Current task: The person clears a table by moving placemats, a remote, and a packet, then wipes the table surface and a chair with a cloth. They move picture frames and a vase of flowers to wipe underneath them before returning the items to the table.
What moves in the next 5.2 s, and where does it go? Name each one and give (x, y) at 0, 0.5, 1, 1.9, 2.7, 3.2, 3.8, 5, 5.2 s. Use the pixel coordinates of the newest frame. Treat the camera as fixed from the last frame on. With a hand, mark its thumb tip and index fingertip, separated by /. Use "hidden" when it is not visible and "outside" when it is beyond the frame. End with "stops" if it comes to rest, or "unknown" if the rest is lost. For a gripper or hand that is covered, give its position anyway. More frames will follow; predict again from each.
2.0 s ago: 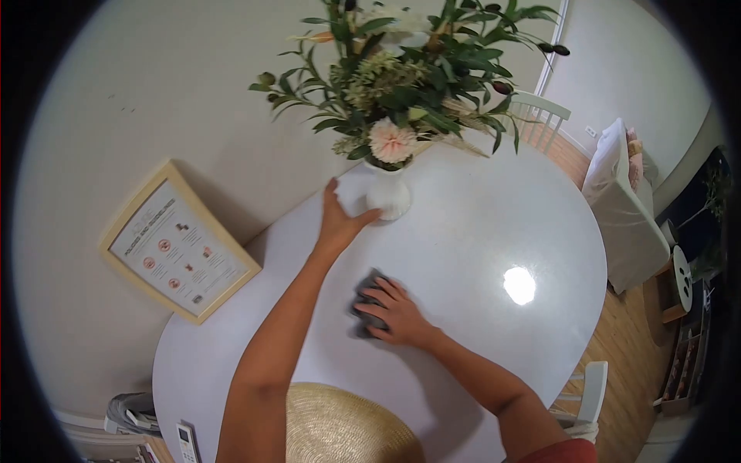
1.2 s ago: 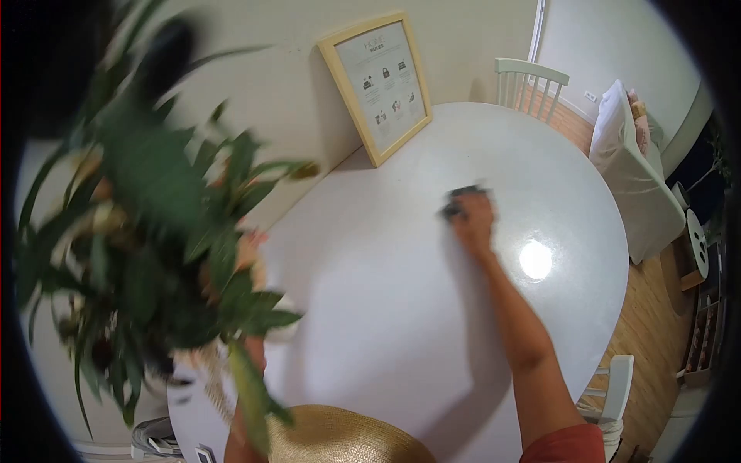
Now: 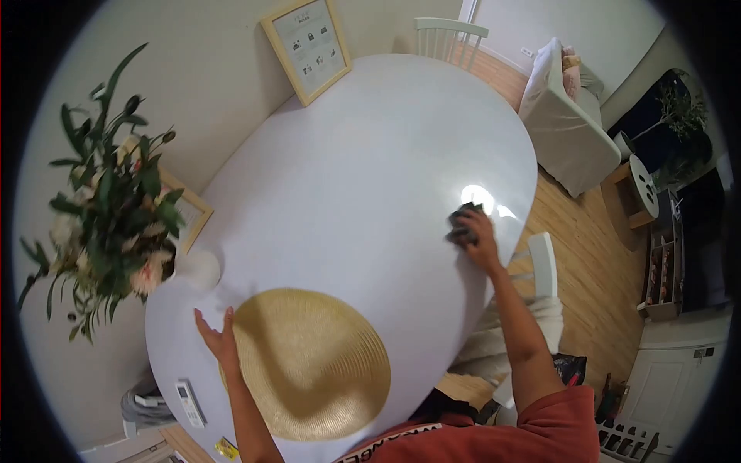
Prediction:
gray cleaning cloth: (464, 226) (429, 400) (406, 393) (375, 384) (372, 381) (369, 379) (384, 365) (351, 383) (360, 368)
round gold woven placemats: (306, 363) (306, 363) (306, 363) (297, 354) stops
left hand: (227, 308)/(196, 307) (273, 423)/(253, 419) (264, 416)/(249, 416) (253, 422)/(242, 419) (254, 407)/(244, 410) (245, 409)/(239, 411) (252, 411)/(244, 409) (251, 408)/(234, 407) (250, 408)/(234, 406)
right hand: (464, 236)/(462, 218) (437, 411)/(426, 408) (398, 377)/(397, 376) (365, 369)/(373, 361) (358, 367)/(364, 356) (360, 364)/(371, 350) (370, 350)/(374, 341) (340, 363)/(349, 350) (342, 350)/(348, 346)

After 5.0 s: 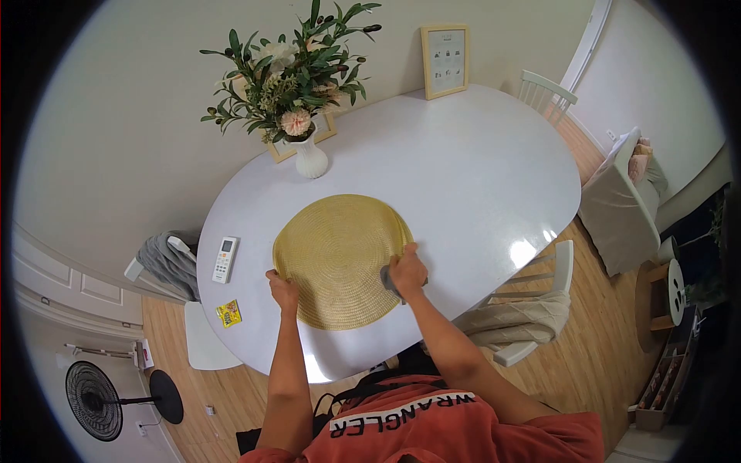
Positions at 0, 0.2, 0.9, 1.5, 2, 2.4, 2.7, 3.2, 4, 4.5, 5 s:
gray cleaning cloth: (393, 279) (402, 277) (419, 253) (420, 273) (417, 275) (414, 277) (412, 279) (414, 277) (410, 282) (508, 204) (439, 128)
round gold woven placemats: (342, 262) (342, 261) (347, 256) (349, 259) (347, 259) (347, 259) (346, 259) (346, 260) (346, 257) (343, 222) (307, 251)
left hand: (287, 278)/(274, 269) (287, 277)/(275, 268) (283, 280)/(278, 275) (290, 277)/(280, 277) (280, 278)/(280, 279) (291, 274)/(281, 274) (291, 281)/(279, 269) (289, 285)/(284, 289) (302, 280)/(302, 272) (287, 239)/(288, 230) (241, 251)/(236, 254)
right hand: (395, 256)/(405, 251) (397, 253)/(401, 256) (407, 232)/(410, 238) (407, 255)/(410, 254) (410, 251)/(420, 248) (409, 252)/(415, 251) (408, 254)/(415, 251) (407, 257)/(417, 258) (408, 259)/(420, 238) (507, 197)/(515, 194) (433, 131)/(433, 123)

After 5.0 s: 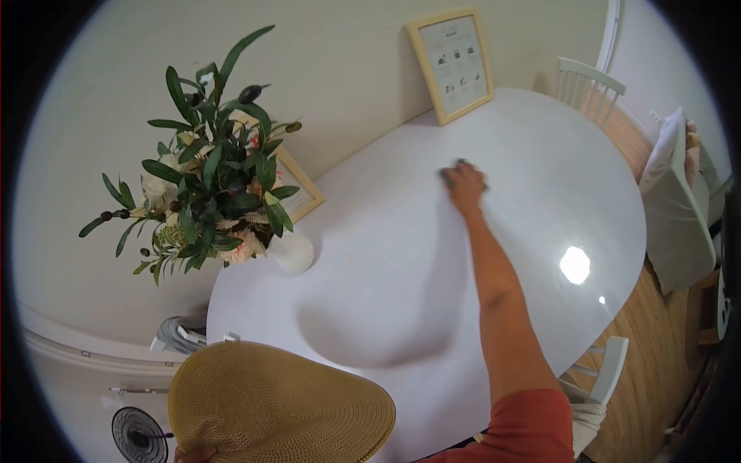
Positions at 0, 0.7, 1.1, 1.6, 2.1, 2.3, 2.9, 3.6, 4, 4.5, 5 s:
white vase of flowers: (229, 211) (229, 211) (229, 211) (229, 211) (229, 211) (229, 211) (278, 196) (411, 197) (398, 203) (408, 203) (408, 203)
gray cleaning cloth: (459, 176) (495, 283) (510, 355) (437, 403) (437, 403) (437, 403) (437, 403) (437, 403) (437, 403) (329, 360) (351, 437)
round gold woven placemats: (278, 407) (415, 326) (467, 189) (425, 247) (424, 253) (423, 255) (426, 257) (431, 278) (421, 257) stops
left hand: (201, 444)/(205, 426) (306, 333)/(309, 305) (397, 216)/(397, 203) (380, 290)/(377, 281) (364, 291)/(352, 286) (290, 247)/(258, 245) (326, 247)/(313, 234) (429, 243)/(412, 232) (422, 283)/(380, 253) (264, 432)/(252, 422) (306, 462)/(299, 454)
right hand: (449, 183)/(448, 172) (489, 332)/(488, 322) (500, 371)/(500, 357) (451, 315)/(450, 320) (455, 302)/(466, 296) (454, 306)/(464, 300) (456, 305)/(464, 300) (455, 308)/(464, 303) (459, 350)/(471, 331) (322, 380)/(312, 369) (353, 454)/(343, 443)

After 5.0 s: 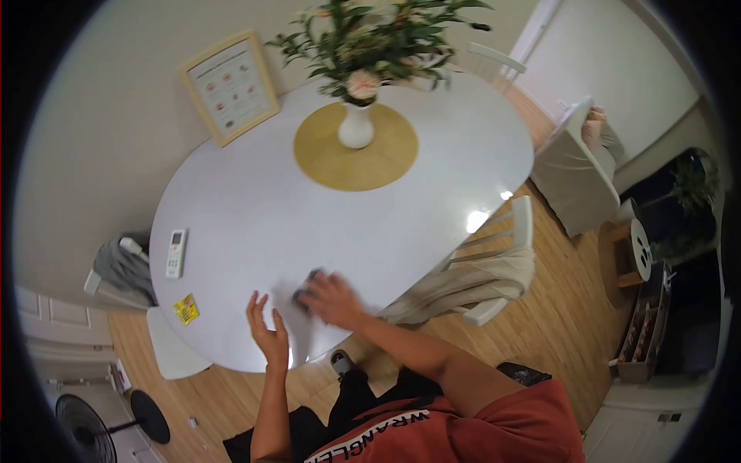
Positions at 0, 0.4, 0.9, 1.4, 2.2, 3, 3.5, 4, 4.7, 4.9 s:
gray cleaning cloth: (310, 293) (465, 205) (496, 176) (513, 140) (531, 174) (491, 111) (436, 84) (468, 65) (405, 60) (447, 58)
wooden framed Home Rules sign: (390, 31) (390, 31) (390, 31) (390, 31) (390, 31) (390, 31) (390, 31) (392, 29) (387, 4) (381, 3)
left hand: (273, 308)/(266, 294) (455, 263)/(458, 247) (479, 228)/(475, 211) (475, 227)/(474, 216) (554, 181)/(553, 181) (506, 121)/(504, 115) (400, 57)/(386, 56) (373, 37)/(368, 39) (365, 8)/(357, 9) (357, 9)/(349, 9)
right hand: (315, 309)/(304, 295) (461, 206)/(465, 189) (496, 174)/(499, 157) (518, 137)/(517, 130) (545, 175)/(545, 179) (495, 118)/(488, 111) (443, 85)/(438, 82) (465, 63)/(464, 58) (403, 65)/(400, 57) (440, 58)/(437, 53)

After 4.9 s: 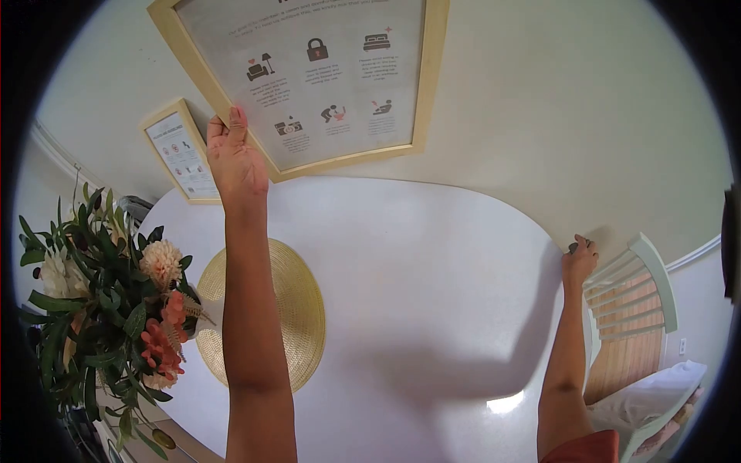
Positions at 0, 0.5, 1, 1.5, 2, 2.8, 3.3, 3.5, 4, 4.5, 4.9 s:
gray cleaning cloth: (578, 247) (310, 199) (485, 218) (330, 241) (499, 224) (558, 262) (601, 324) (539, 268) outside (603, 411) (567, 347)
wooden framed Home Rules sign: (320, 72) (320, 87) (363, 113) (386, 111) (382, 123) (382, 131) stops
left hand: (234, 105)/(232, 100) (247, 117)/(248, 112) (303, 130)/(306, 129) (326, 121)/(327, 119) (325, 133)/(327, 131) (330, 153)/(315, 144) (431, 456)/(444, 444) outside outside outside outside
right hand: (560, 242)/(564, 227) (295, 222)/(294, 197) (467, 232)/(473, 207) (314, 275)/(304, 239) (484, 242)/(497, 212) (555, 270)/(570, 247) (605, 320)/(609, 306) (525, 279)/(536, 255) outside (593, 421)/(602, 407) (552, 372)/(553, 356)

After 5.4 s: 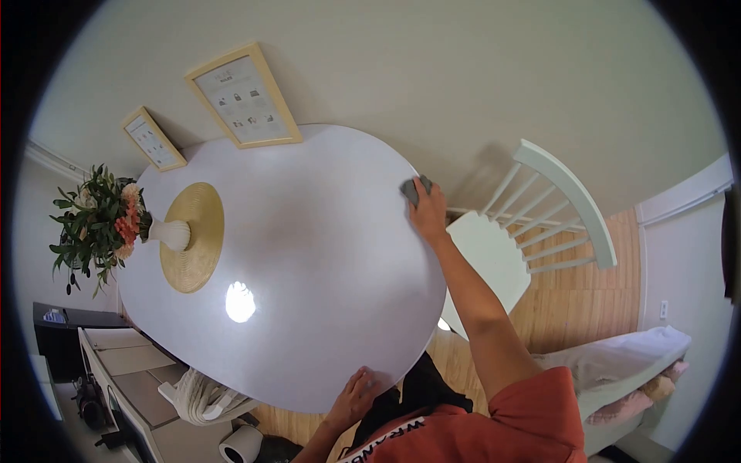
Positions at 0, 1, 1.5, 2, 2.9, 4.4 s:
gray cleaning cloth: (416, 190) (318, 380) (355, 209) (332, 381) (373, 308) (493, 368)
clear plastic table cover: (278, 255) (259, 236) (249, 238) (275, 250) stops
left hand: (371, 394)/(379, 382) (250, 376)/(258, 354) (196, 365)/(206, 330) (260, 395)/(282, 366) (408, 440)/(414, 424) (412, 444)/(415, 432)
right hand: (411, 202)/(415, 176) (337, 381)/(319, 379) (343, 224)/(342, 201) (348, 394)/(328, 387) (384, 327)/(364, 314) (494, 359)/(497, 351)

